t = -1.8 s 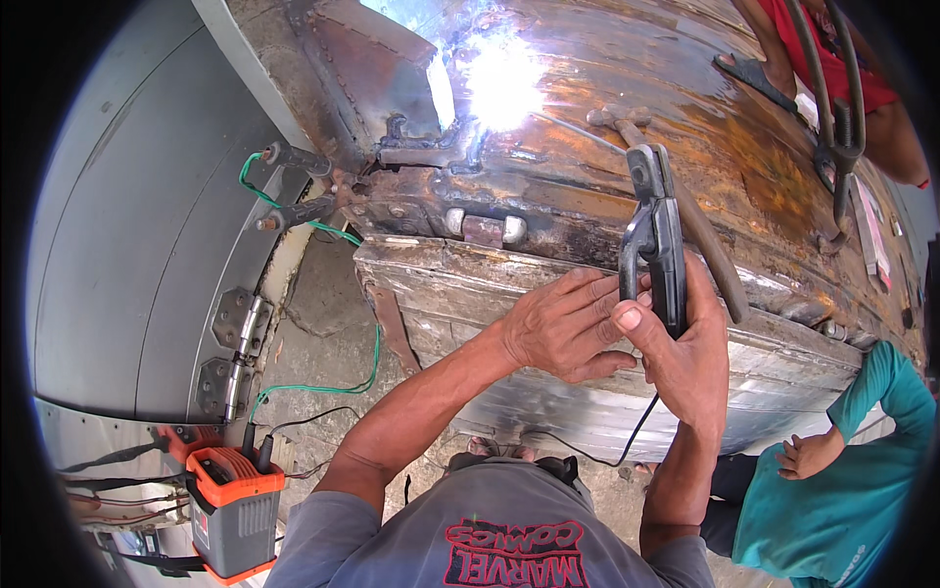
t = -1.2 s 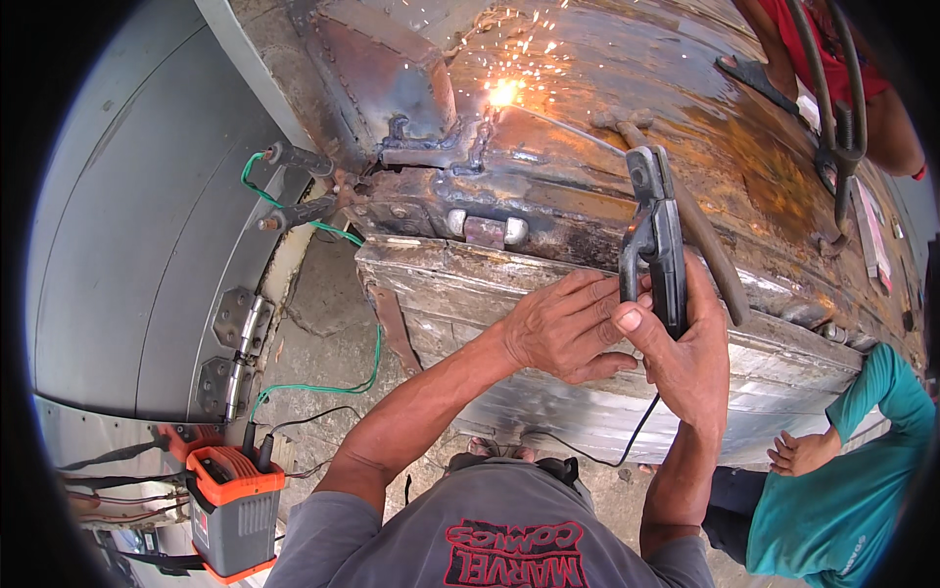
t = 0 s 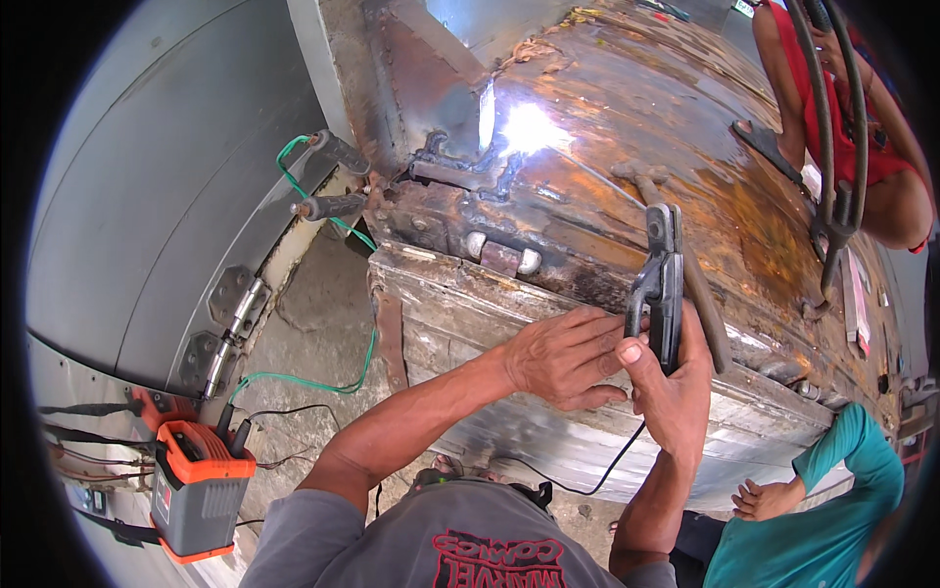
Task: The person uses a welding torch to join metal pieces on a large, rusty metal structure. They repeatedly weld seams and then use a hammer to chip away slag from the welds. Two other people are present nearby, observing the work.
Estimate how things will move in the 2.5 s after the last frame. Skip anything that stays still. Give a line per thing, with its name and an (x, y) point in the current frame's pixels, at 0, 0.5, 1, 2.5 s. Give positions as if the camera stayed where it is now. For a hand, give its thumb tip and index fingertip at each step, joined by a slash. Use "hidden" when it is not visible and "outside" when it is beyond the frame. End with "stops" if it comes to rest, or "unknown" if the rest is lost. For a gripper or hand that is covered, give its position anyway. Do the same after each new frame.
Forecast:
black welding electrode holder with rod: (661, 287) (665, 289) (694, 327) (666, 290)
left hand: (614, 394)/(639, 342) (616, 394)/(641, 343) (613, 391)/(635, 349) (614, 383)/(622, 333)
right hand: (616, 340)/(645, 307) (622, 342)/(653, 306) (641, 381)/(675, 332) (659, 344)/(665, 305)

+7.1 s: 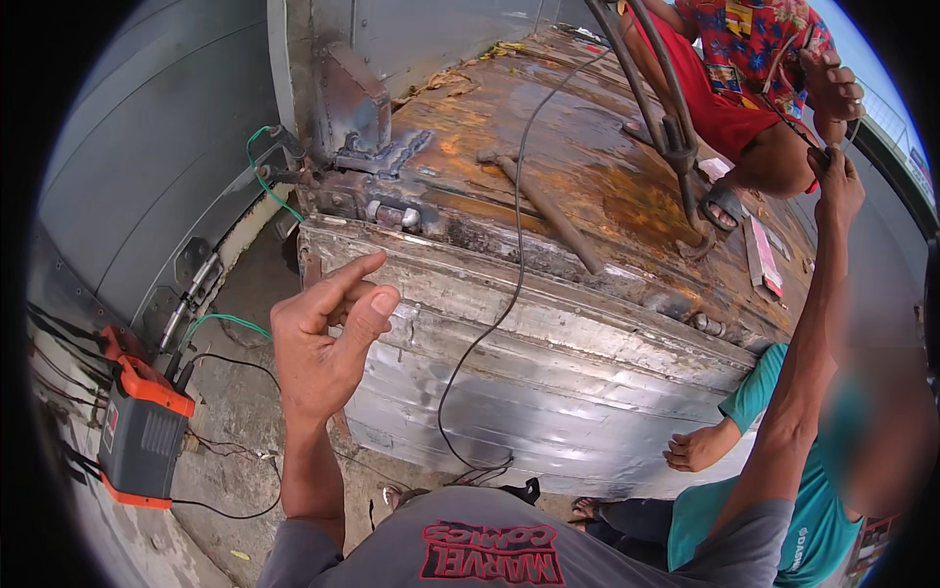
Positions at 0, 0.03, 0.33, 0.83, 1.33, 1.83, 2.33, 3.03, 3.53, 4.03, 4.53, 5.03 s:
black welding electrode holder with rod: (824, 159) (820, 155) (798, 121) hidden hidden hidden hidden hidden hidden (465, 58) stops
hammer with long brown handle: (546, 209) (546, 209) (546, 209) (546, 209) (546, 209) (546, 209) (546, 209) (546, 209) (546, 209) (546, 209) (546, 209) (532, 182)
left hand: (383, 290)/(377, 254) (371, 300)/(365, 269) (306, 373)/(306, 368) (321, 369)/(322, 363) (370, 381)/(362, 373) (301, 401)/(302, 397) (303, 389)/(305, 382) (597, 459)/(614, 419) (649, 376)/(648, 342) (654, 389)/(651, 358) (616, 424)/(617, 397) (476, 435)/(474, 417)
right hand: (832, 138)/(821, 142) (833, 137)/(821, 143) (811, 121)/(805, 129) (823, 88)/(813, 89) (560, 190)/(547, 193) (464, 118)/(466, 126) (420, 87)/(413, 73) (807, 244)/(800, 248) (773, 235)/(779, 251) (754, 258)/(765, 246) (791, 250)/(793, 242) (558, 211)/(548, 189)

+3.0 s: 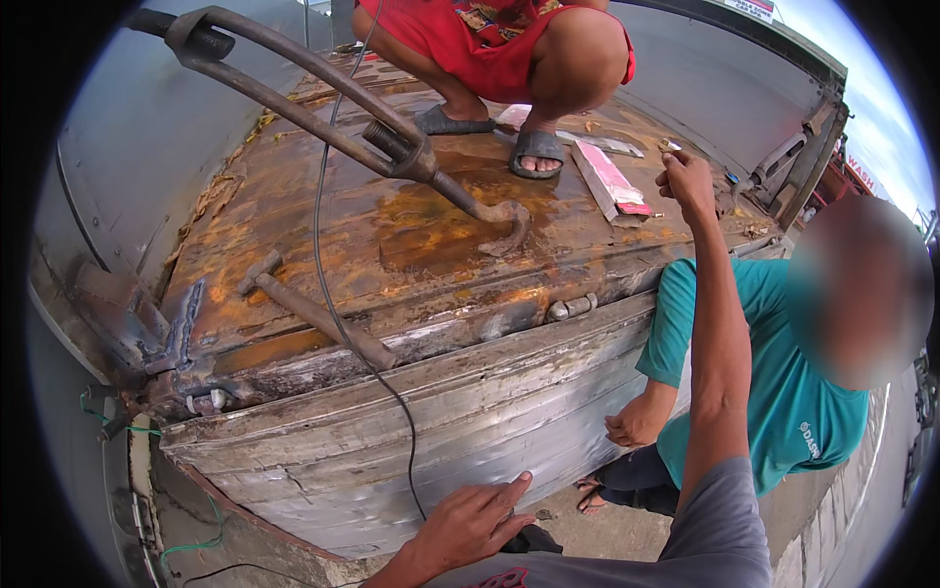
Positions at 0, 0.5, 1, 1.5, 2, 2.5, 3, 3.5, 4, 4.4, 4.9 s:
hammer with long brown handle: (322, 316) (322, 316) (322, 316) (322, 316) (315, 278) (326, 240) (250, 287) (118, 288) (173, 349) hidden (94, 328)
left hand: (530, 522)/(525, 478) (547, 400)/(526, 369) (560, 411)/(539, 383) (523, 493)/(509, 469) (407, 553)/(394, 540) outside/(326, 587) outside (169, 552)/(157, 532) (221, 574)/(207, 555) outside outside
right hand: (665, 152)/(658, 159) (623, 155)/(638, 165) (614, 188)/(621, 167) (647, 177)/(646, 162) (335, 318)/(316, 296) (332, 278)/(352, 268) (239, 360)/(248, 341) (144, 517)/(102, 405) (175, 438)/(168, 384) unknown

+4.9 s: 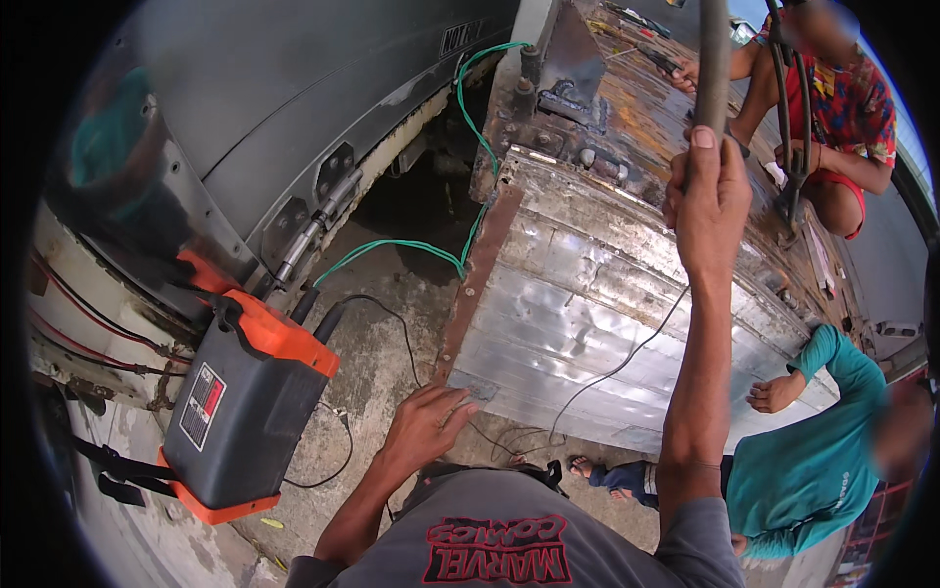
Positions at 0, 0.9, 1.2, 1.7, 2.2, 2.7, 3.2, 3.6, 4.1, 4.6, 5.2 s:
hammer with long brown handle: (712, 73) (905, 174) (583, 142) (618, 133) (670, 122) (577, 151) (622, 136) (671, 124) (584, 167) (856, 135) (628, 140)
left hand: (471, 411)/(465, 393) (479, 436)/(475, 418) (486, 429)/(480, 412) (501, 444)/(499, 427) (489, 435)/(486, 415) (494, 426)/(492, 408) (503, 433)/(503, 414) (501, 433)/(500, 414) (502, 428)/(500, 410) (508, 455)/(506, 441) (506, 454)/(502, 441)

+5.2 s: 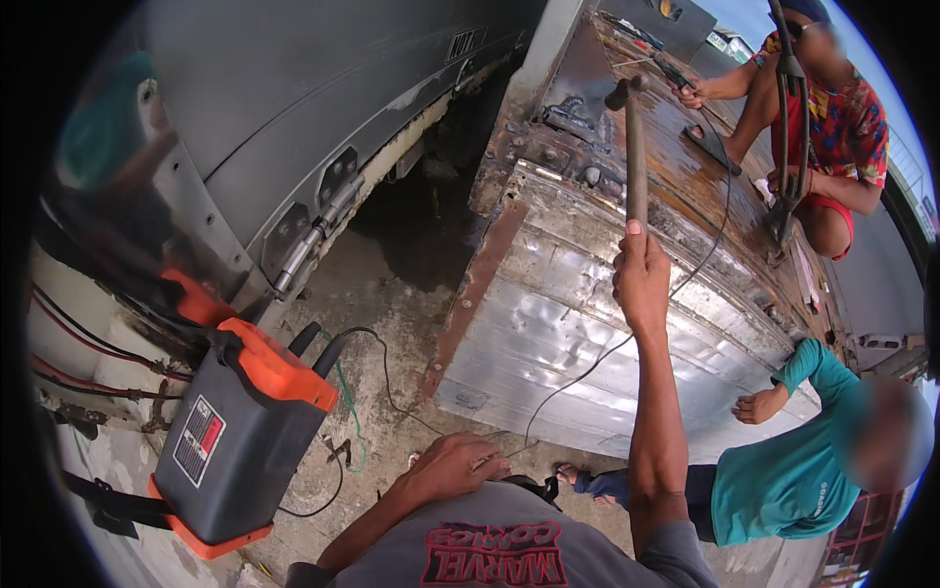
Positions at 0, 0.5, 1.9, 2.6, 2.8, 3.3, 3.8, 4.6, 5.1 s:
hammer with long brown handle: (636, 162) (584, 165) (595, 162) (625, 188) (693, 145) (617, 170) (553, 195) (585, 176) (559, 181)
left hand: (504, 466)/(499, 453) (507, 466)/(502, 452) (493, 472)/(490, 465) (505, 465)/(500, 458) (501, 461)/(496, 454) (494, 469)/(490, 462) (494, 471)/(490, 462) (502, 478)/(494, 465) (524, 476)/(520, 464)
right hand: (638, 221)/(623, 251) (587, 215)/(585, 243) (594, 220)/(588, 244) (622, 243)/(621, 270) (683, 215)/(663, 246) (621, 224)/(621, 250) (573, 228)/(550, 237) (558, 212)/(541, 218) (552, 216)/(534, 226)

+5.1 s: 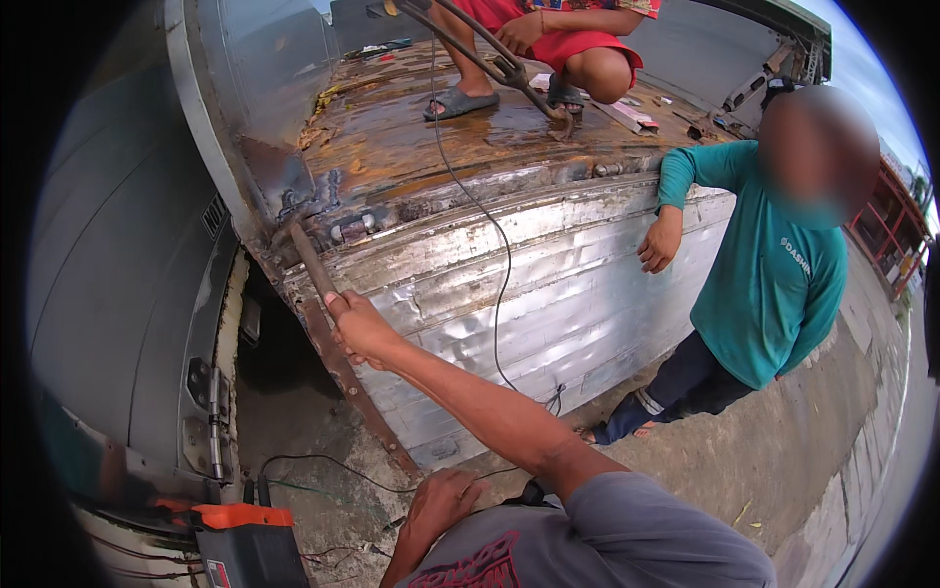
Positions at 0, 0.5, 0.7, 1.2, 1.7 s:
hammer with long brown handle: (313, 265) (321, 271) (413, 277) (556, 172) (546, 153)
left hand: (484, 483)/(476, 476) (539, 445)/(532, 437) (523, 439)/(515, 436) (536, 432)/(526, 436) (569, 419)/(558, 431)
right hand: (325, 293)/(327, 307) (352, 295)/(359, 313) (474, 321)/(472, 307) (585, 202)/(588, 186) (583, 170)/(586, 158)

